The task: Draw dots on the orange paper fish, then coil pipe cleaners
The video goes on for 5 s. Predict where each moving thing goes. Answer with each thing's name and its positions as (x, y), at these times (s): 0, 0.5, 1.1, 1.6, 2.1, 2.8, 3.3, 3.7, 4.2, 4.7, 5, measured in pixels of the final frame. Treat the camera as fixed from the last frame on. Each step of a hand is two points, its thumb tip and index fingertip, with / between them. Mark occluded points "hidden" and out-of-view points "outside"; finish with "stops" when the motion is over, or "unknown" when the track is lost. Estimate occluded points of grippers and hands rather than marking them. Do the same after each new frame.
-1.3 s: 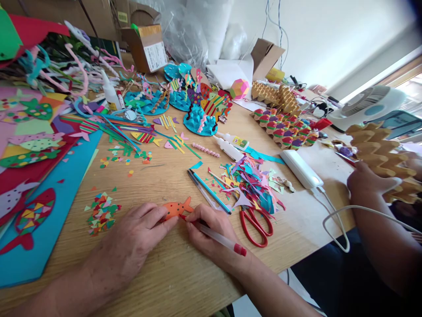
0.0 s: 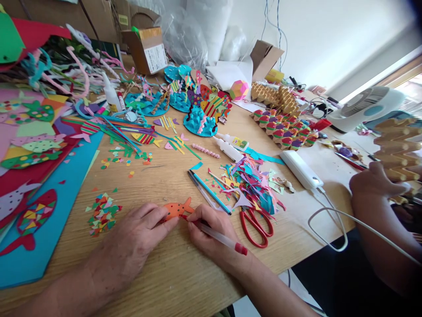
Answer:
red pen with translucent barrel: (215, 235) (215, 236) (215, 236) (215, 236) (213, 236) (216, 235) (215, 235) (222, 232) (228, 233) (219, 211) (199, 194)
left hand: (155, 227)/(179, 219) (155, 226)/(179, 219) (155, 226)/(180, 219) (155, 226)/(179, 220) (155, 225)/(179, 218) (155, 226)/(179, 219) (155, 227)/(178, 220) (154, 227)/(179, 220) (155, 209)/(161, 203) (153, 221)/(163, 209) (151, 212)/(162, 206)
right hand: (192, 223)/(191, 229) (193, 224)/(190, 228) (193, 223)/(190, 228) (193, 224)/(190, 228) (192, 224)/(190, 227) (192, 223)/(190, 228) (192, 223)/(189, 228) (197, 220)/(195, 224) (208, 212)/(201, 208) (208, 215)/(199, 193) (195, 208)/(192, 203)

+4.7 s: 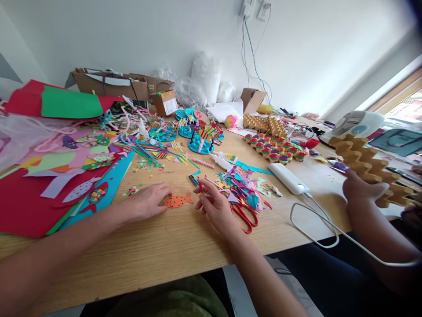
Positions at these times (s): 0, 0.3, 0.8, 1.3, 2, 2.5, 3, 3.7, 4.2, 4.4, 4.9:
red pen with translucent barrel: (208, 195) (197, 189) (191, 190) (190, 191) (203, 184) (216, 196) (203, 201) (202, 209) (205, 203) (207, 202) (201, 211)
left hand: (164, 205)/(171, 199) (163, 198)/(171, 197) (164, 201)/(171, 198) (163, 200)/(170, 197) (161, 192)/(171, 196) (161, 200)/(175, 203) (160, 202)/(175, 203) (158, 205)/(176, 204) stops
right hand: (201, 198)/(195, 183) (194, 199)/(192, 196) (193, 200)/(190, 198) (192, 201)/(191, 199) (195, 187)/(189, 178) (202, 195)/(196, 183) (187, 198)/(189, 200) (187, 204)/(186, 205) (190, 201)/(189, 202) (192, 198)/(191, 200) (186, 203)/(185, 204)

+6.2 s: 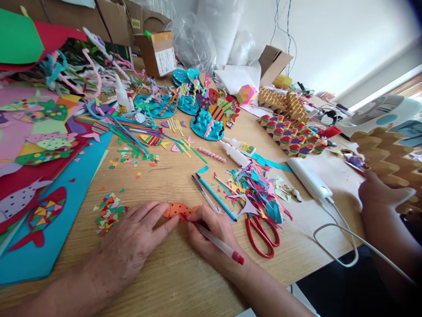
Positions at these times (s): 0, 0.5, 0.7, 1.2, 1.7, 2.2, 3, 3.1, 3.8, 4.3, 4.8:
red pen with translucent barrel: (213, 239) (213, 239) (212, 238) (217, 238) (217, 227) (216, 232) (215, 245) stops
orange paper fish: (177, 210) (177, 210) (177, 211) (178, 211) (179, 212) (174, 219) (177, 217) stops
left hand: (148, 227)/(178, 217) (148, 227)/(178, 217) (148, 226)/(178, 217) (147, 228)/(178, 217) (144, 220)/(173, 209) (142, 222)/(172, 211) (151, 231)/(179, 224) stops
right hand: (192, 223)/(189, 226) (192, 223)/(189, 227) (192, 223)/(190, 227) (194, 222)/(193, 227) (198, 209)/(196, 206) (195, 213)/(193, 211) (192, 230)/(189, 231) stops

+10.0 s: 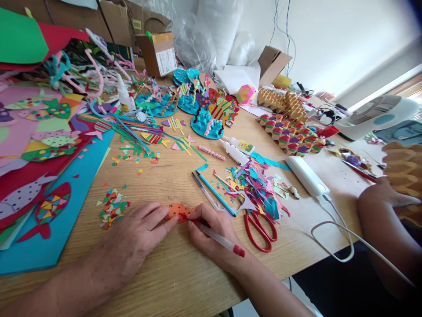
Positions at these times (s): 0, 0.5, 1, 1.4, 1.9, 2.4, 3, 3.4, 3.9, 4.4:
red pen with translucent barrel: (214, 235) (229, 235) (210, 227) (200, 228) (202, 225) (203, 225) (214, 224) (214, 225) (217, 225) (201, 230)
orange paper fish: (178, 210) (178, 213) (176, 217) (173, 214) (172, 216) (172, 217) (175, 215) (175, 216) (176, 216) (171, 216)
left hand: (152, 226)/(179, 217) (146, 222)/(173, 217) (144, 219)/(167, 223) (141, 221)/(164, 223) (146, 220)/(165, 224) (147, 221)/(163, 227) (140, 221)/(164, 223) stops
right hand: (191, 223)/(189, 224) (201, 218)/(201, 221) (187, 225)/(187, 224) (184, 228)/(180, 226) (186, 224)/(183, 222) (185, 224)/(184, 223) (195, 222)/(191, 222) (196, 223)/(192, 225) (199, 220)/(195, 225) (185, 231)/(182, 230)

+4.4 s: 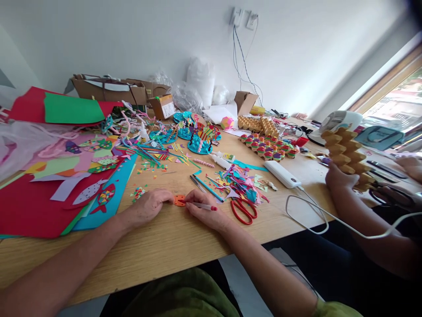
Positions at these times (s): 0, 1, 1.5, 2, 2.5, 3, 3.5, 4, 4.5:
red pen with translucent barrel: (198, 205) (203, 197) (213, 193) (209, 195) (207, 197) (214, 196) (212, 203) (210, 211) (205, 213)
right hand: (188, 206)/(186, 206) (193, 197)/(191, 197) (202, 190)/(201, 191) (199, 194)/(196, 194) (196, 195)/(193, 197) (202, 194)/(197, 193) (200, 199)/(195, 198) (196, 207)/(193, 206) (191, 208)/(189, 207)

